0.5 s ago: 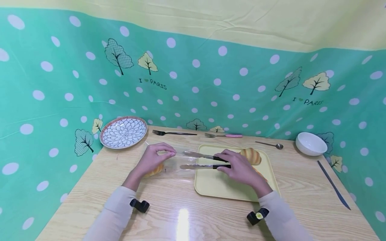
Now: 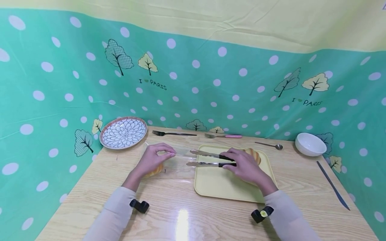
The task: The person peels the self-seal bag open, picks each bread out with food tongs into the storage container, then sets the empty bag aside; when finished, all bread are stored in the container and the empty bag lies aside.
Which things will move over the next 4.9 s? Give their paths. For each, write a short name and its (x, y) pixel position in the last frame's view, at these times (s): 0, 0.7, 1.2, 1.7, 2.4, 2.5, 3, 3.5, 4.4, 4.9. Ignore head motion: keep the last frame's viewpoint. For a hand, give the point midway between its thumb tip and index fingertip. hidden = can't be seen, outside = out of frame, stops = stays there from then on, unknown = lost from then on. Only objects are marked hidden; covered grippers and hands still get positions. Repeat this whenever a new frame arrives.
metal food tongs with black handles: (215, 160) (205, 160) (198, 161) (187, 163) (186, 163) (187, 164) (191, 163) (183, 163) (197, 162) (187, 162)
orange striped croissant: (155, 169) (155, 169) (155, 169) (155, 169) (155, 169) (155, 170) (155, 170) (155, 170) (166, 164) (166, 164)
right hand: (219, 161) (208, 161) (202, 162) (190, 164) (190, 164) (191, 164) (195, 164) (186, 164) (201, 163) (191, 163)

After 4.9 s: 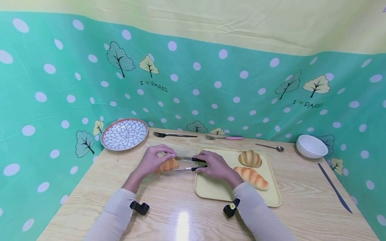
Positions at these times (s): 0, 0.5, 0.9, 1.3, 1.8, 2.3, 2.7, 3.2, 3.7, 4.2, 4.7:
metal food tongs with black handles: (188, 164) (194, 164) (209, 164) (230, 163) (239, 164) (239, 164) (239, 164) (245, 161) (271, 169) (293, 175) (298, 178)
orange striped croissant: (167, 165) (172, 165) (185, 164) (205, 161) (215, 161) stops
right hand: (192, 165) (198, 165) (213, 166) (234, 166) (246, 166) (245, 166) (244, 167) (251, 165) (275, 173) (299, 183) (305, 189)

